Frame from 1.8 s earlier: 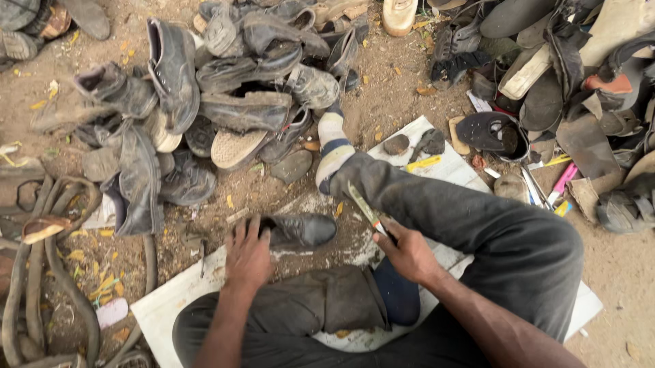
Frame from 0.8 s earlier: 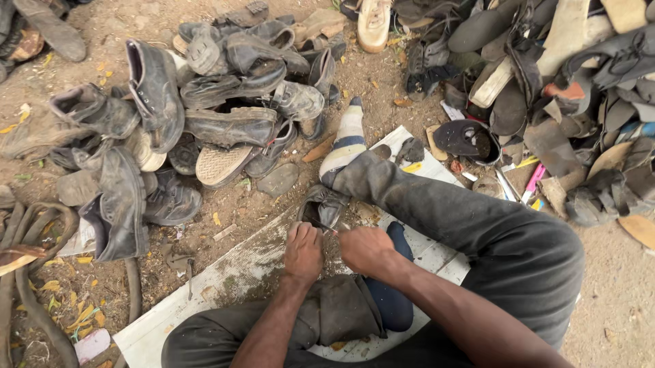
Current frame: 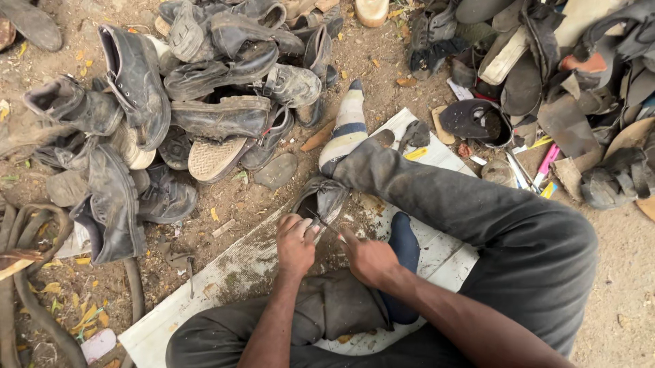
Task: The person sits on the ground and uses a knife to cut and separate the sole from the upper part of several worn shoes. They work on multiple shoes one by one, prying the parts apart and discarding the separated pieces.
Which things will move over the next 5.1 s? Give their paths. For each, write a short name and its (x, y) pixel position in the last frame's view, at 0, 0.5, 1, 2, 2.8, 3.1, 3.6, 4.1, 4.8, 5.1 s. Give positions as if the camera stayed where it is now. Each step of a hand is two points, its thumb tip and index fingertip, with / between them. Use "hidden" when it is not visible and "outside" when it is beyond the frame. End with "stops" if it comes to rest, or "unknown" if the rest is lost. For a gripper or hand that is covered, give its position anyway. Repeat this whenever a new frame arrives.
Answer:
knife with orange and black handle: (336, 232) (322, 243) (339, 266) (369, 264) (346, 213) (350, 226) (333, 214) (346, 256) (333, 213) (342, 220)
black leather shoe (upper): (319, 204) (321, 206) (339, 203) (357, 204) (274, 212) (268, 216) (269, 216) (301, 222) (302, 236) (312, 232)
left hand: (316, 226)/(312, 221) (316, 229)/(311, 224) (334, 226)/(336, 220) (352, 235)/(347, 239) (333, 197)/(321, 198) (325, 195)/(318, 194) (323, 195)/(317, 196) (337, 186)/(323, 187) (302, 203)/(302, 198) (325, 214)/(319, 205)
right hand: (345, 245)/(346, 230) (330, 260)/(333, 265) (336, 272)/(339, 262) (372, 281)/(370, 292) (347, 218)/(349, 217) (352, 231)/(352, 223) (342, 231)/(342, 224) (343, 263)/(343, 251) (342, 226)/(342, 217) (342, 229)/(344, 222)

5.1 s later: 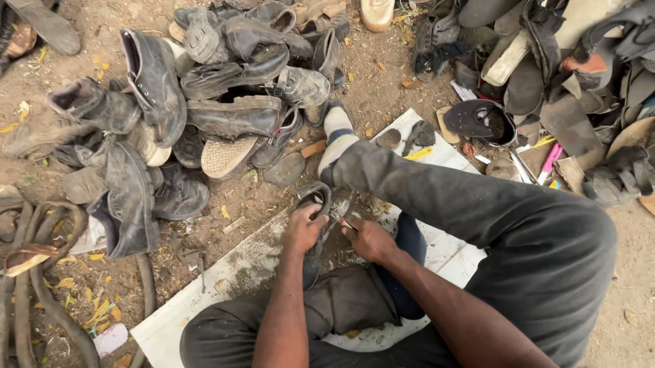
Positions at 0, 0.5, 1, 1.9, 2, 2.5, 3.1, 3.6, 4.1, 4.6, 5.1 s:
knife with orange and black handle: (342, 221) (335, 215) (333, 233) (339, 280) (340, 281) (346, 243) (343, 268) (346, 280) (334, 253) (323, 228) (357, 273)
black leather shoe (upper): (313, 233) (310, 239) (307, 236) (310, 239) (314, 231) (311, 208) (294, 214) (282, 226) (277, 229) (277, 240) (246, 318)
left hand: (326, 215)/(320, 207) (320, 217)/(319, 213) (307, 217)/(306, 213) (320, 225)/(312, 216) (331, 245)/(306, 220) (320, 219)/(297, 201) (306, 216)/(280, 214) (293, 228)/(282, 222) (296, 227)/(290, 234) (294, 237)/(287, 242) (260, 306)/(254, 302)
right hand: (342, 229)/(344, 223) (341, 231)/(340, 222) (336, 241)/(342, 243) (348, 291)/(351, 285) (348, 289)/(350, 282) (347, 250)/(349, 247) (345, 284)/(348, 269) (353, 296)/(356, 279) (306, 212)/(303, 203) (338, 250)/(337, 246) (374, 284)/(366, 270)

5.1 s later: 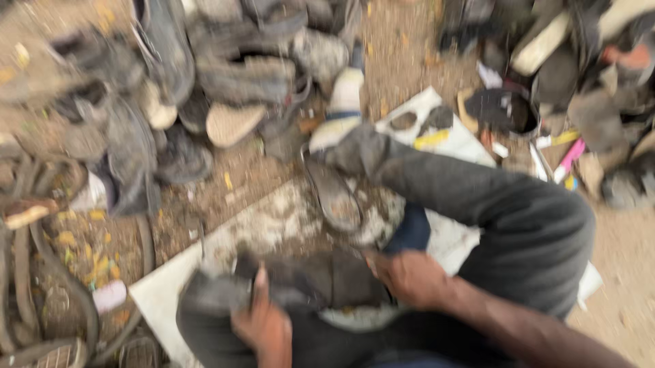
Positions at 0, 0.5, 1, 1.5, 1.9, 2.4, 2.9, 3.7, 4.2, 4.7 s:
knife with orange and black handle: (362, 254) (345, 213) (360, 231) (363, 229) (357, 205) (357, 207) (351, 207) (372, 187) (375, 217) (326, 191)
black leather shoe (upper): (246, 288) (298, 183) (290, 198) (594, 43) hidden hidden hidden outside stops
dark shoe sole: (334, 194) (334, 194) (334, 194) (328, 187) (325, 184) hidden hidden hidden hidden hidden
maroon shoe with red lining (upper): (233, 124) (233, 124) (233, 124) (233, 124) (233, 124) (233, 124) (257, 113) (343, 208) (336, 186) (326, 186)
left hand: (260, 277)/(254, 273) (324, 192)/(290, 190) (292, 222)/(279, 215) (367, 147)/(350, 102) (316, 198)/(311, 206) (238, 235)/(237, 221) (239, 151)/(222, 143) (295, 198)/(315, 177) (330, 206)/(328, 206) (328, 209)/(320, 212)
right hand: (379, 267)/(371, 251) (359, 228)/(354, 217) (372, 241)/(364, 215) (362, 235)/(359, 220) (368, 227)/(367, 211) (368, 227)/(366, 204) (363, 224)/(361, 203) (382, 212)/(387, 189) (389, 247)/(387, 229) (352, 227)/(354, 211)

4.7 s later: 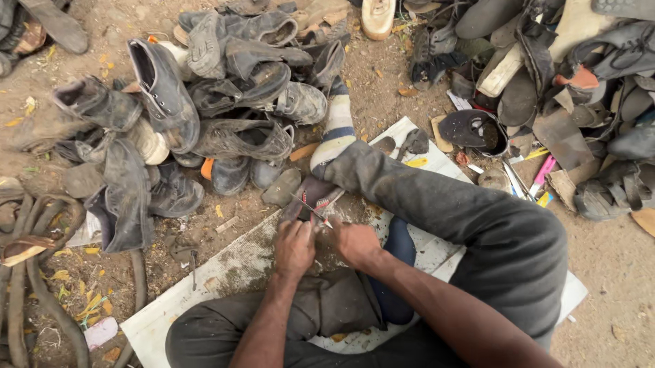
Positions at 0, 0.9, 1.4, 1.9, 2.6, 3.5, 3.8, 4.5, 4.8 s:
knife with orange and black handle: (315, 213) (316, 218) (319, 265) (365, 253) (345, 230) (329, 239) (325, 253) (366, 264) (339, 226)
maroon shoe with red lining (upper): (310, 204) (312, 200) (315, 200) (325, 206) (330, 186) (327, 189) (326, 189) (336, 195) (283, 237)
left hand: (317, 229)/(310, 232) (310, 224)/(306, 222) (301, 228)/(302, 221) (311, 241)/(313, 244) (336, 220)/(329, 221) (321, 202)/(324, 201) (326, 210)/(329, 211) (349, 237)/(350, 237) (325, 217)/(318, 219)
right hand: (340, 245)/(342, 230) (326, 241)/(331, 241) (322, 285)/(320, 272) (365, 267)/(367, 266) (345, 239)/(346, 238) (326, 247)/(324, 250) (322, 251)/(319, 256) (368, 270)/(365, 280) (344, 239)/(348, 239)

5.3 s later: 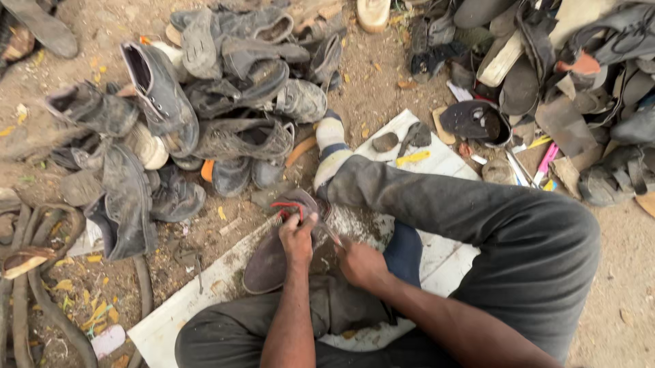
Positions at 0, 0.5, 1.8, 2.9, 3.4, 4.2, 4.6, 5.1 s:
knife with orange and black handle: (334, 237) (325, 228) (329, 280) (350, 233) (347, 241) (352, 270) (346, 285) (334, 273)
maroon shoe with red lining (upper): (276, 245) (279, 236) (300, 230) (295, 205) (296, 205) stops
left hand: (313, 214)/(304, 225) (297, 200)/(300, 208) (297, 218)/(300, 217) (320, 217)/(320, 225) (322, 218)/(320, 235) (311, 219)/(312, 237) (302, 216)/(304, 217) (289, 219)/(296, 209)
right hand: (339, 251)/(342, 240) (333, 245)/(338, 239) (331, 287)/(336, 276) (353, 240)/(355, 228) (352, 253)/(354, 242) (360, 284)/(362, 272) (355, 301)/(358, 283) (336, 291)/(337, 294)

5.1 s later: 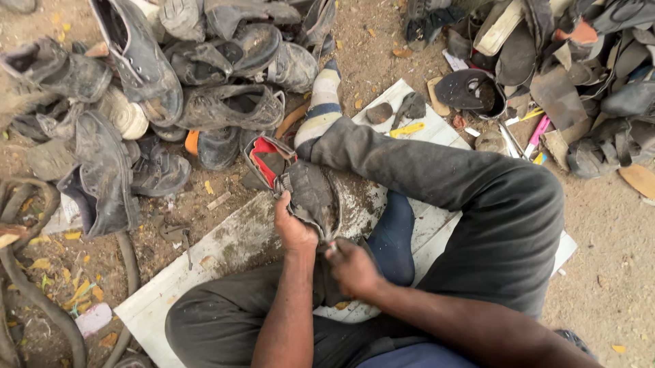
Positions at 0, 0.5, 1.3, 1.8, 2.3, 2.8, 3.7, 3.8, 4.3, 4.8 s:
knife with orange and black handle: (331, 248) (326, 261) (314, 198) (319, 212) (297, 192) (304, 188) (327, 234) (321, 206) (324, 256) (366, 253)
maroon shoe with red lining (upper): (292, 184) (261, 207) (275, 211) (272, 211) (270, 219) (272, 224) (265, 249) (262, 254) (273, 326) (277, 330)
left hand: (283, 194)/(289, 183) (253, 206)/(250, 209) (291, 182)/(284, 189) (283, 192)/(276, 193) (278, 188)/(271, 197) (275, 193)/(268, 201) (278, 229)/(271, 237) (285, 237)/(278, 243) (295, 291)/(289, 301) (298, 302)/(294, 315)
right hand: (333, 266)/(334, 269) (331, 277)/(333, 254) (317, 201)/(312, 186) (323, 225)/(317, 211) (296, 192)/(292, 185) (312, 211)/(309, 201) (348, 245)/(343, 233) (338, 238)/(340, 235) (348, 267)/(333, 246) (379, 269)/(359, 250)

